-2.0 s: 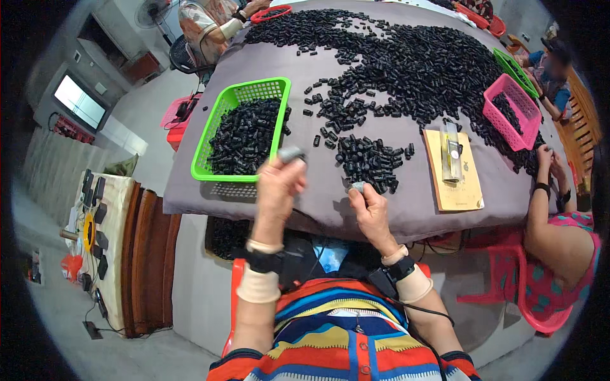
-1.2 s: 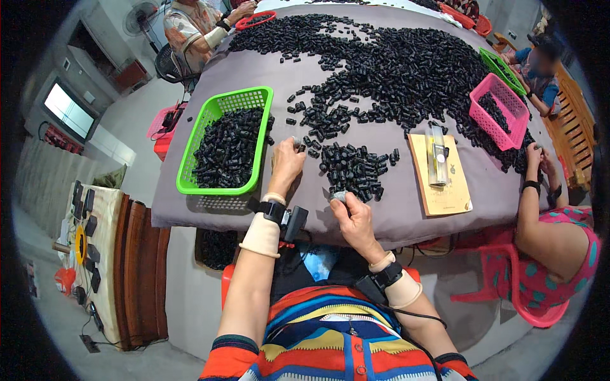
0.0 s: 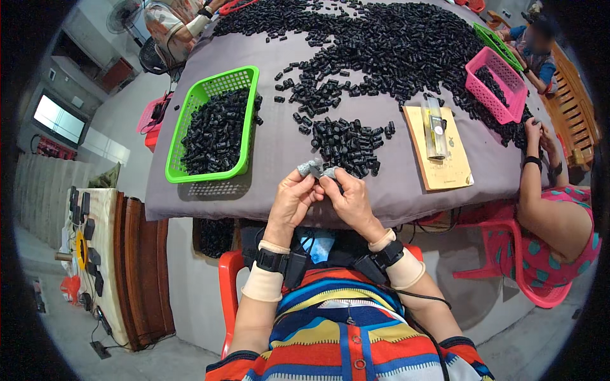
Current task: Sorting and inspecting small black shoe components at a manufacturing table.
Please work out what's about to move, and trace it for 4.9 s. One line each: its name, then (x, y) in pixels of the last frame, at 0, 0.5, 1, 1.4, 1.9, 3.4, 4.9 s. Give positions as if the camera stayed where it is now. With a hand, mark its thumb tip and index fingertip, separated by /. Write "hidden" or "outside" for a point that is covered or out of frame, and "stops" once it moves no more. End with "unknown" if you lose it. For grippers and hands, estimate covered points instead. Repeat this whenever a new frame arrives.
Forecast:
small trimming knife with blue handle: (322, 170) (320, 171) (314, 179) (321, 171) (318, 177) (311, 183) (329, 172)
left hand: (310, 175)/(315, 166) (311, 179)/(316, 169) (304, 176)/(311, 163) (305, 177)/(311, 163) (314, 176)/(316, 166) (303, 177)/(307, 163) (314, 142)/(309, 146)
right hand: (325, 178)/(330, 184) (327, 177)/(331, 183) (322, 185)/(327, 188) (326, 180)/(333, 185) (325, 183)/(329, 187) (318, 188)/(328, 190) (333, 173)/(336, 181)

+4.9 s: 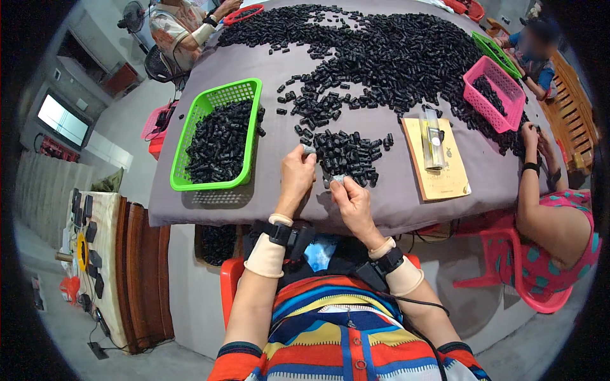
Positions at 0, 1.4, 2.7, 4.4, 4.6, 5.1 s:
small trimming knife with blue handle: (329, 183) (341, 186) (313, 192) (322, 181) (318, 187) (311, 193)
small black shoe component: (309, 156) (322, 189) (310, 186) (315, 189) (312, 189) (310, 186)
left hand: (315, 154)/(311, 157) (320, 190)/(319, 181) (305, 185)/(310, 179) stops
right hand: (333, 184)/(336, 192) (329, 189)/(337, 192) (321, 197)/(329, 199) (325, 192)/(334, 194) (325, 193)/(333, 195) (320, 198)/(328, 200)

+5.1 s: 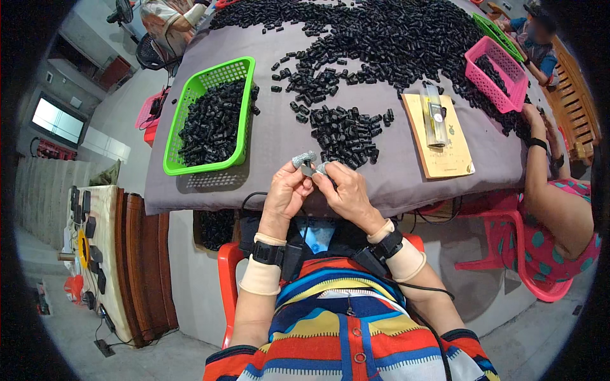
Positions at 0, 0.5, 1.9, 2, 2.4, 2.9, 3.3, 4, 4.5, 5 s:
small trimming knife with blue handle: (309, 171) hidden (305, 172) (305, 172) (307, 171) (316, 168) (322, 159) (325, 159) (343, 162) (362, 150)
small black shoe component: (301, 118) (301, 118) (301, 118) (301, 118) (301, 118) (301, 118) (301, 118) (305, 119) (326, 155) hidden
left hand: (303, 166)/(309, 156) (304, 167)/(309, 157) (304, 169)/(310, 159) (303, 169)/(309, 159) (304, 167)/(310, 157) (307, 166)/(312, 160) (223, 117)/(218, 107) (304, 126)/(303, 116) (316, 157)/(318, 150) (347, 181)/(351, 169)

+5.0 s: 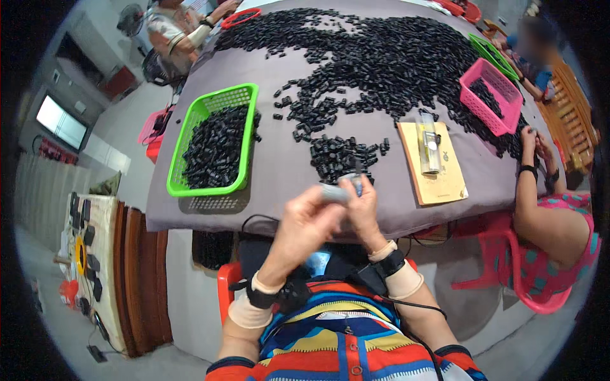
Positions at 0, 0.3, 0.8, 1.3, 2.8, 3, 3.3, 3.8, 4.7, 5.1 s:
small trimming knife with blue handle: (357, 179) (359, 180) (352, 179) (347, 185) (306, 198) stops
small black shoe component: hidden hidden hidden (326, 191) (303, 191) stops
right hand: (343, 179)/(344, 186) (343, 179)/(346, 187) (336, 183)/(340, 189) (331, 187)/(336, 195) (316, 203)/(322, 205) (315, 204)/(322, 206) (314, 203)/(322, 206) stops

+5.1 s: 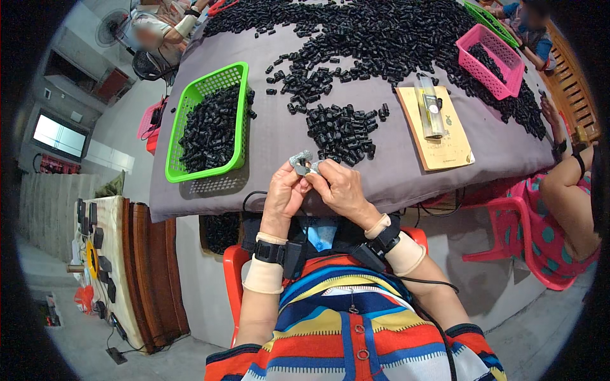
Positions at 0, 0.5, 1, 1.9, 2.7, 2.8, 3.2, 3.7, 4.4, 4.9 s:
small trimming knife with blue handle: (303, 170) (304, 166) (324, 157) (340, 147) (348, 154) (346, 156) (346, 152) (345, 156) (347, 153) (343, 156)
small black shoe component: (302, 162) (305, 159) (270, 142) hidden hidden hidden hidden hidden hidden hidden
left hand: (300, 165)/(305, 157) (302, 164)/(307, 153) (270, 147)/(268, 138) (322, 163)/(315, 150) (206, 224)/(253, 154) outside/(232, 355) unknown
right hand: (311, 175)/(321, 177) (312, 171)/(323, 174) (329, 161)/(336, 170) (344, 145)/(341, 162) (333, 155)/(338, 161) (331, 157)/(339, 164) stops

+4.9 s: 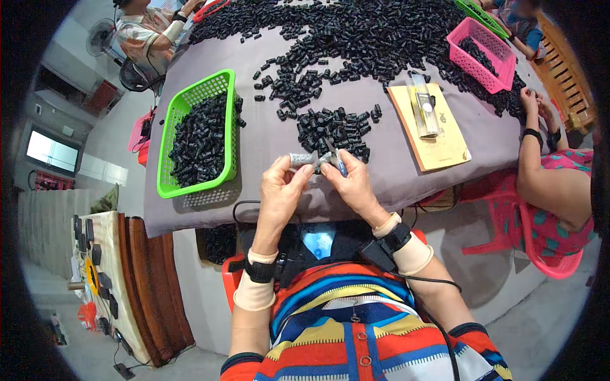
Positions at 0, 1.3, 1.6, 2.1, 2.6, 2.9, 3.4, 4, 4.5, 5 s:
small trimming knife with blue handle: (337, 161) (312, 161) (304, 173) (303, 172) (299, 173) (298, 173) (300, 168) (300, 173) (309, 162) (324, 165)
small black shoe component: (317, 170) (302, 167) (298, 165) (298, 165) (298, 165) (298, 165) (301, 173) (298, 165) (299, 169) (305, 170)
left hand: (311, 168)/(310, 163) (295, 164)/(301, 153) (291, 164)/(298, 154) (291, 166)/(298, 158) (295, 168)/(300, 156) (296, 167)/(301, 157) (298, 169)/(304, 160) (295, 168)/(300, 157) (293, 167)/(298, 159) (300, 166)/(304, 160)
right hand: (323, 165)/(332, 170) (318, 169)/(325, 174) (313, 177)/(320, 178) (312, 177)/(319, 179) (307, 177)/(318, 181) (308, 179)/(316, 180) (308, 174)/(316, 177) (309, 179)/(317, 181) (316, 169)/(324, 174) (315, 169)/(324, 169)

